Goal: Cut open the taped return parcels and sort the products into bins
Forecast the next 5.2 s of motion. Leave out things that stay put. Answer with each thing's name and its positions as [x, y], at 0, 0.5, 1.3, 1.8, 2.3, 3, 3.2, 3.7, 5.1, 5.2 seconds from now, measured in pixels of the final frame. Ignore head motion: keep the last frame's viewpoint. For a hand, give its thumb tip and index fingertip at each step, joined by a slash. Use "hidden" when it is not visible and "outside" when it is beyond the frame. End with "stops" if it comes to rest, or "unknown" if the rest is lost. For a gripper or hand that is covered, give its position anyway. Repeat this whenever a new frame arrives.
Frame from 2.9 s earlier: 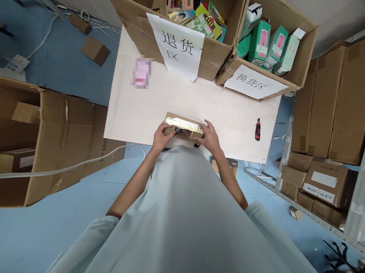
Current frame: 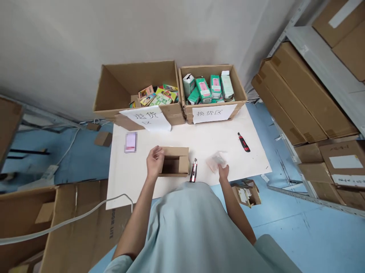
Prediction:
small brown cardboard parcel: [173, 162] [171, 164] [149, 152] stops
clear plastic bag: [217, 161] [218, 161] [218, 161] [218, 160] [218, 160] [213, 150] [200, 159] [200, 159] [156, 148] [151, 147]
pink illustrated product pack: [215, 162] [216, 162] [216, 162] [216, 161] [217, 161] [213, 153] [214, 157] [206, 155] [194, 161] [194, 161]
left hand: [163, 151]/[159, 146] [162, 173]/[153, 159] [132, 158]/[133, 154] [182, 158]/[184, 150] [209, 170]/[215, 163] [211, 160]/[211, 159] [203, 155]/[201, 154] [198, 155]/[198, 155] [145, 149]/[147, 144] [139, 147]/[139, 141]
right hand: [218, 159]/[221, 158] [180, 170]/[190, 155] [162, 152]/[168, 146] [207, 162]/[213, 160] [218, 167]/[223, 165] [215, 155]/[213, 154] [200, 162]/[198, 160] [206, 163]/[210, 156] [151, 155]/[155, 143] [147, 156]/[151, 142]

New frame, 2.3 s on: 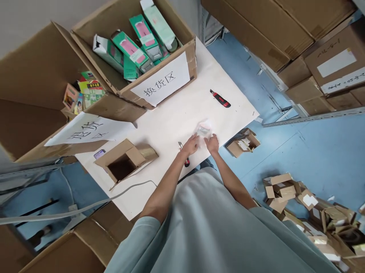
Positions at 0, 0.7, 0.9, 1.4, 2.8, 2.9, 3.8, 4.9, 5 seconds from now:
clear plastic bag: [203, 130] [191, 125] [183, 141] [180, 143] [120, 162] [115, 162] hidden [121, 166] [121, 166]
pink illustrated product pack: [202, 133] [193, 128] [195, 132] [187, 133] [171, 152] [171, 152] [171, 152] [164, 136] [157, 137]
left hand: [198, 146]/[201, 136] [194, 137]/[194, 135] [182, 136]/[182, 136] [175, 141]/[176, 140] [103, 174]/[103, 167] [95, 175]/[92, 168] [107, 171]/[111, 161] [162, 138]/[165, 138] [157, 141]/[162, 141]
right hand: [205, 138]/[210, 133] [195, 130]/[193, 130] [183, 145]/[180, 145] [192, 141]/[192, 132] [115, 176]/[111, 160] [115, 176]/[110, 159] [124, 156]/[122, 155] [159, 125]/[157, 126] [148, 122]/[145, 121]

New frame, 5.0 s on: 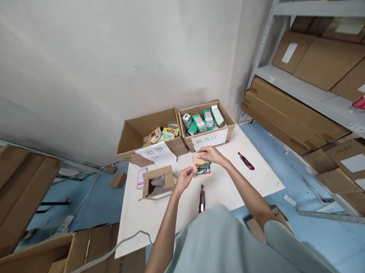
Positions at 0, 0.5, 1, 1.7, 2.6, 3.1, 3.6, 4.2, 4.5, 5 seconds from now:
pink illustrated product pack: [202, 165] [190, 152] [186, 165] [186, 152] [182, 159] [182, 158] [180, 160] [193, 192] [159, 139] hidden
left hand: [198, 169]/[198, 173] [188, 159]/[190, 154] [182, 164]/[183, 157] [194, 167]/[194, 160] [173, 161]/[171, 161] [174, 159]/[177, 156] [174, 156]/[176, 161] [193, 193]/[190, 192] [150, 157]/[147, 152] [138, 193]/[141, 193]
right hand: [198, 157]/[196, 155] [190, 150]/[189, 148] [190, 158]/[190, 158] [188, 160]/[185, 155] [193, 153]/[194, 152] [196, 153]/[193, 151] [191, 152]/[195, 157] [199, 194]/[199, 189] [172, 152]/[172, 146] [173, 183]/[177, 182]

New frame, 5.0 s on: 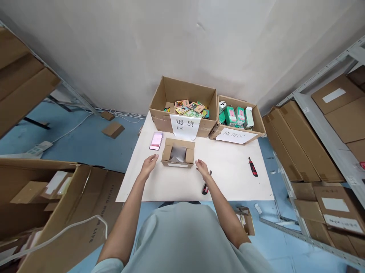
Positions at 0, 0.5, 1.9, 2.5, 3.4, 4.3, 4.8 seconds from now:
small brown cardboard parcel: [179, 154] [210, 164] hidden hidden hidden hidden hidden
clear plastic bag: [178, 155] [210, 164] hidden hidden hidden hidden hidden
taped parcel with white label: [59, 184] [59, 184] [59, 184] [59, 184] [59, 184] [59, 184] [50, 199]
left hand: [159, 153]/[159, 154] [193, 156]/[194, 157] [242, 211]/[235, 208] [152, 216]/[156, 211] outside/[2, 267] unknown
right hand: [193, 159]/[193, 159] [222, 183]/[219, 179] [253, 225]/[245, 222] [174, 208]/[173, 203] outside/[16, 227] unknown

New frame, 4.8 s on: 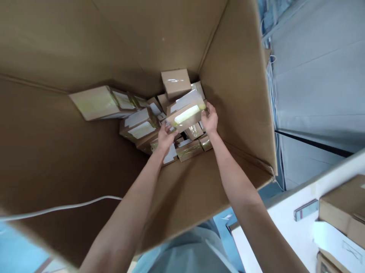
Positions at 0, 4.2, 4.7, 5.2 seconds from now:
taped parcel with white label: [186, 111] hidden outside outside
long taped brown parcel: [194, 131] [183, 126] [238, 190] outside
left hand: [176, 133]/[166, 121] [180, 116]/[178, 111] [224, 206]/[202, 154] outside
right hand: [201, 109]/[205, 100] [190, 133]/[195, 133] [269, 215]/[280, 176] outside/[320, 254]

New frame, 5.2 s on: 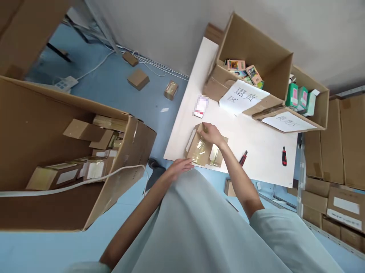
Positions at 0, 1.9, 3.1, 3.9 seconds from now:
long taped brown parcel: [200, 146] [212, 152] stops
small taped brown parcel: hidden [92, 144] [100, 143] [101, 130]
left hand: [195, 158]/[191, 161] [106, 152]/[108, 152] [92, 145]/[86, 142] [96, 140]/[104, 127]

